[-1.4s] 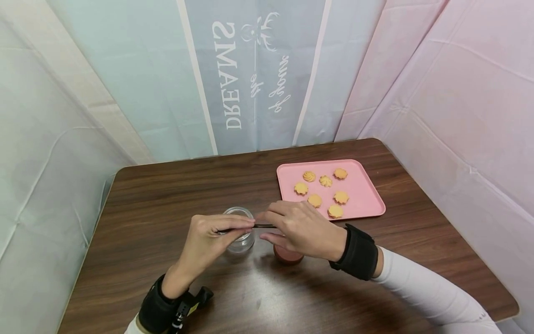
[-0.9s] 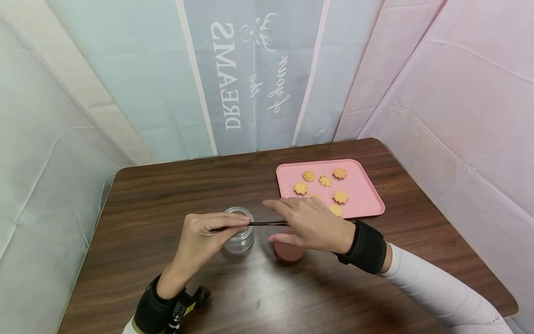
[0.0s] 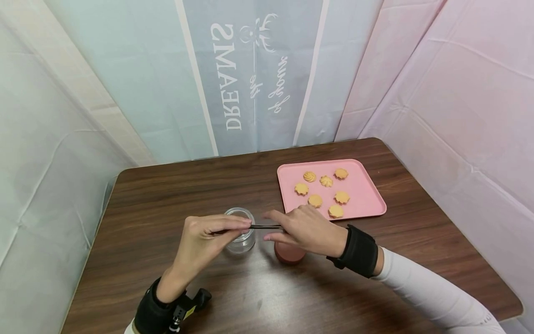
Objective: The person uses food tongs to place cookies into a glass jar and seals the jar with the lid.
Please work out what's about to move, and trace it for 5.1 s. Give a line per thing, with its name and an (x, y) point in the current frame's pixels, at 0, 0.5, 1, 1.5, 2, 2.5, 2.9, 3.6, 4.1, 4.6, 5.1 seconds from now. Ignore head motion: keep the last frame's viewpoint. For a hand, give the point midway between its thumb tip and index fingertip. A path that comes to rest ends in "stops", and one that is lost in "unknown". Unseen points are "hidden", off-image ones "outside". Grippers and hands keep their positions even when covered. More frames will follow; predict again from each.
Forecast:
metal food tongs: (259, 226) (259, 227) (262, 227) (263, 227) (269, 226) (276, 222) (285, 212) (297, 200) (305, 195) (314, 196) (320, 195)
left hand: (249, 232) (250, 231) (254, 234) (255, 238) (248, 223) (224, 221) (225, 224) (233, 229) (239, 232) stops
right hand: (267, 230) (279, 236) (284, 237) (286, 238) (289, 236) (297, 233) (305, 223) (317, 214) (326, 210) (335, 211) (340, 211)

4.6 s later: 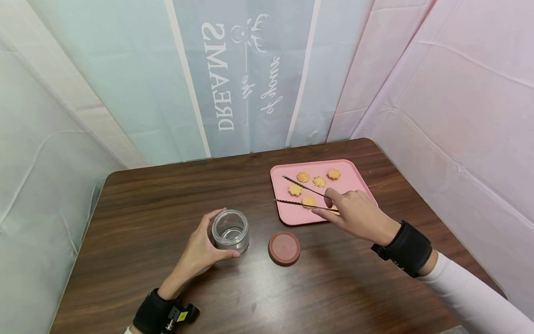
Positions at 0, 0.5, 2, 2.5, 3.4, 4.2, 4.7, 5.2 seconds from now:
metal food tongs: (307, 197) (313, 196) (328, 203) (330, 206) stops
clear glass jar: (231, 232) (231, 232) (231, 232) (231, 232) (231, 231) (235, 231) (245, 227) (251, 223)
left hand: (234, 234) (234, 235) (237, 235) (237, 235) (238, 234) (243, 232) (253, 228) (258, 224)
right hand: (328, 211) (333, 212) (348, 218) (350, 221) (349, 222) stops

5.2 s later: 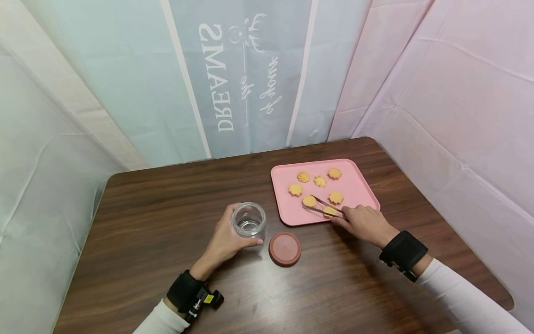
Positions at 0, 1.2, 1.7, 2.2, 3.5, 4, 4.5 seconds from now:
metal food tongs: (328, 209) (326, 207) (327, 205) (328, 203) (316, 201) (305, 206) (292, 209)
round yellow cookie: (310, 201) (308, 199) (310, 197) (310, 195) (294, 194) (282, 198) (268, 201)
right hand: (346, 223) (344, 221) (346, 220) (348, 218) (338, 219) (330, 221) (317, 224)

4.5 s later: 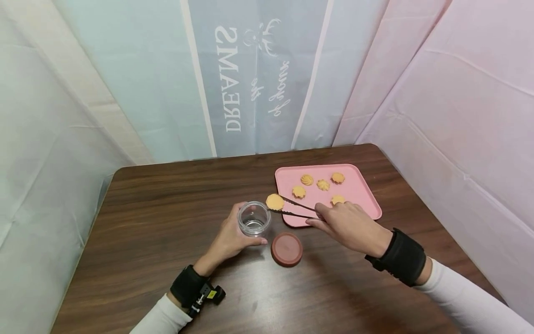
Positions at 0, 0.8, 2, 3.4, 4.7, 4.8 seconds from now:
metal food tongs: (298, 210) (282, 215) (292, 206) (313, 191) (319, 195) (319, 195)
round yellow cookie: (275, 201) (258, 210) (254, 226) stops
right hand: (322, 225) (305, 229) (313, 221) (332, 205) (339, 209) (339, 210)

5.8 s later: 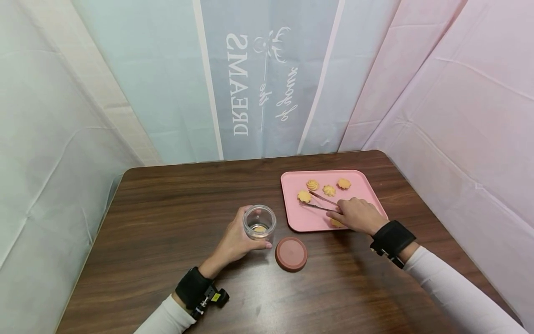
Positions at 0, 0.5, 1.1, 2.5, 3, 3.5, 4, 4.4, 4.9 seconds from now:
metal food tongs: (323, 203) (321, 203) (321, 202) (318, 202) (313, 203) (304, 206) (293, 217) (288, 220) (288, 221)
flower-shaped yellow cookie: (305, 197) (305, 196) (305, 196) (299, 193) (293, 195) (282, 198) (269, 210) (264, 214) (263, 216)
right hand: (341, 217) (338, 216) (338, 216) (336, 217) (334, 218) (328, 221) (317, 231) (311, 233) (311, 234)

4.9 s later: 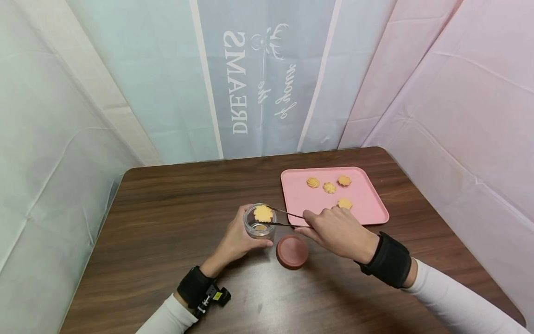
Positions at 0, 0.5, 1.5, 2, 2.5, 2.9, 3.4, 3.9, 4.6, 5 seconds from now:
metal food tongs: (288, 219) (288, 221) (301, 214) (311, 212) (316, 214) (320, 216) (329, 217) (336, 219) (349, 223) (352, 225)
flower-shaped yellow cookie: (263, 213) (264, 224) stops
right hand: (310, 232) (309, 233) (321, 229) (331, 228) (335, 231) (341, 234) (349, 235) (355, 236) (367, 241) (371, 243)

